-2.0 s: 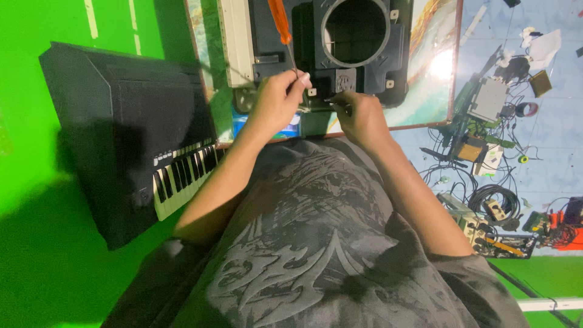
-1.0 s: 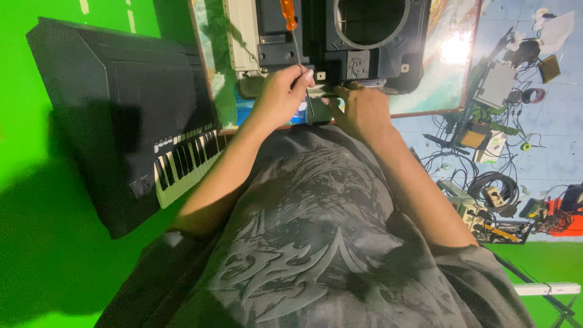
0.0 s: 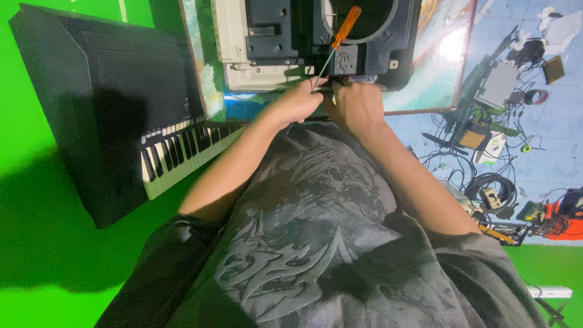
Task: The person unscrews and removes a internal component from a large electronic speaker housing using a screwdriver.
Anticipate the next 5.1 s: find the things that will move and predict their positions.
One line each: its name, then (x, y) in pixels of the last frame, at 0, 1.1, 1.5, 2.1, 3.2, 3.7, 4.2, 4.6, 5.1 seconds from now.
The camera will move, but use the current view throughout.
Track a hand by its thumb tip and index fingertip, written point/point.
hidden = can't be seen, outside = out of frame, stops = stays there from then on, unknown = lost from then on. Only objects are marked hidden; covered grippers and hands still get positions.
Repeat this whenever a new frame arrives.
orange-handled screwdriver: (334, 46) (327, 43) (322, 38) (343, 45) (344, 45) (342, 47) (343, 48) (331, 45) (324, 42)
left hand: (318, 95)/(326, 80) (317, 94)/(314, 76) (316, 94)/(321, 79) (316, 90)/(318, 86) (321, 91)/(325, 79) (319, 92)/(327, 79) (321, 92)/(328, 79) (320, 94)/(321, 77) (319, 95)/(322, 82)
right hand: (327, 97)/(337, 89) (328, 102)/(321, 80) (329, 98)/(326, 79) (328, 95)/(337, 88) (335, 96)/(341, 87) (329, 100)/(334, 81) (331, 99)/(336, 85) (333, 96)/(326, 79) (339, 95)/(335, 88)

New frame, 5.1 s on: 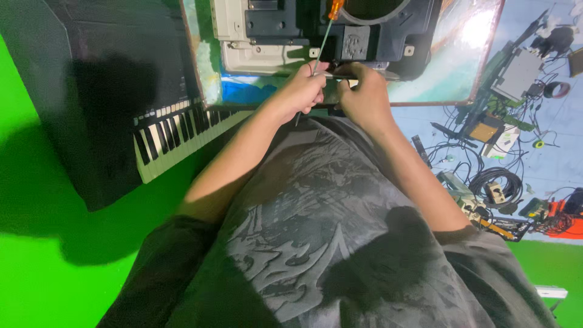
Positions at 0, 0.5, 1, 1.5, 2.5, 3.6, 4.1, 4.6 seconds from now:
orange-handled screwdriver: (332, 20) (341, 23) (352, 24) (349, 24) (335, 9) (387, 40) (435, 110) (385, 110)
left hand: (323, 81)/(327, 66) (319, 77)/(323, 60) (326, 75)/(335, 62) (327, 75)/(327, 59) (328, 69)/(335, 61) (337, 86)/(343, 92) (318, 75)/(327, 59) (321, 86)/(329, 62)
right hand: (345, 83)/(340, 74) (350, 88)/(359, 68) (333, 93)/(342, 64) (326, 97)/(333, 67) (330, 91)/(342, 69) (398, 82)/(398, 89) (420, 90)/(416, 98) (373, 101)/(383, 105)

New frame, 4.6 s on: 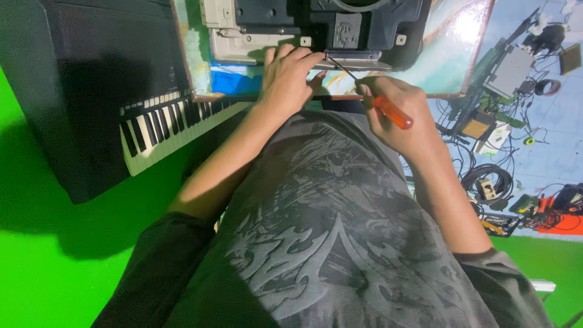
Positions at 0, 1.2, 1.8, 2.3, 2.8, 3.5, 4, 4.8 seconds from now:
orange-handled screwdriver: (376, 101) (375, 97) (389, 97) (387, 101) (389, 96) (403, 78) (419, 81) (413, 77)
right hand: (363, 92)/(374, 96) (359, 87)/(370, 92) (377, 79)/(375, 83) (376, 85)/(375, 89) (376, 81)/(376, 87) (389, 65)/(386, 75) (405, 67)/(398, 76) (400, 67)/(398, 77)

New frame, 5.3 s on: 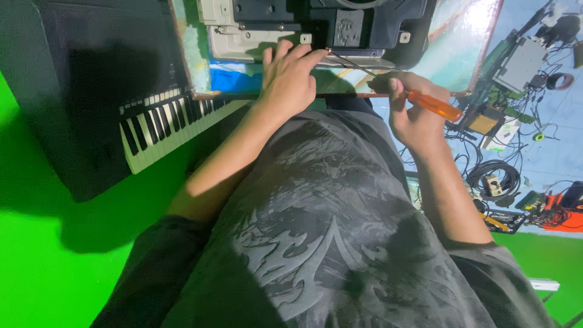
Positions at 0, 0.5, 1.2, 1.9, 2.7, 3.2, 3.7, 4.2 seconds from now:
orange-handled screwdriver: (409, 95) (402, 83) (391, 79) (400, 63) (386, 72) (368, 64) (341, 55) hidden
left hand: (306, 78)/(322, 51) (307, 79)/(324, 52) (309, 73)/(323, 53) (309, 68)/(319, 53) (311, 69)/(319, 56) (310, 65)/(318, 47) (326, 61)/(336, 59) (321, 61)/(349, 50)
right hand: (392, 77)/(381, 82) (385, 68)/(379, 75) (380, 62)/(377, 75) (388, 51)/(376, 68) (373, 58)/(370, 72) (355, 60)/(358, 65) (327, 58)/(337, 38) (340, 78)/(355, 70)

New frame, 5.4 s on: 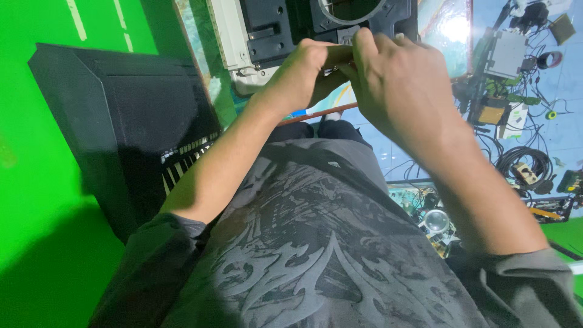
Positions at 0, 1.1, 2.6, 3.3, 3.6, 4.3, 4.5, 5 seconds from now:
orange-handled screwdriver: hidden hidden hidden hidden hidden (300, 36) (275, 43) outside
left hand: (345, 74)/(356, 64) (357, 79)/(366, 68) (350, 75)/(361, 66) (359, 74)/(365, 64) (357, 68)/(360, 63) (316, 34)/(318, 33) (308, 23)/(300, 36) outside
right hand: (348, 66)/(365, 56) (365, 73)/(379, 62) (366, 76)/(357, 54) (372, 75)/(355, 55) (372, 68)/(361, 48) (377, 38)/(391, 39) (384, 23)/(384, 15) (410, 6)/outside

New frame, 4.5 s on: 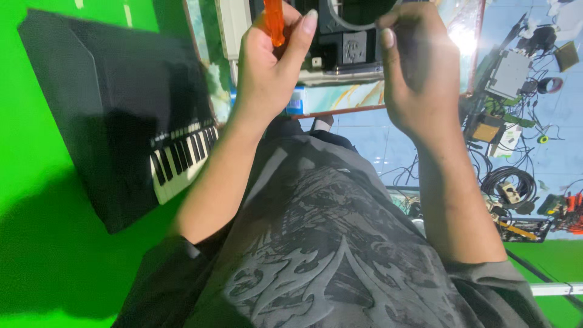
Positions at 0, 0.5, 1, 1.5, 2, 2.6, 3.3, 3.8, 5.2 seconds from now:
orange-handled screwdriver: (277, 42) outside (481, 51) outside outside outside outside hidden hidden
left hand: (313, 26)/(303, 37) outside (521, 64)/(526, 55) outside outside outside outside unknown
right hand: (389, 37)/(390, 29) (416, 26)/outside (570, 159)/outside outside outside outside outside unknown

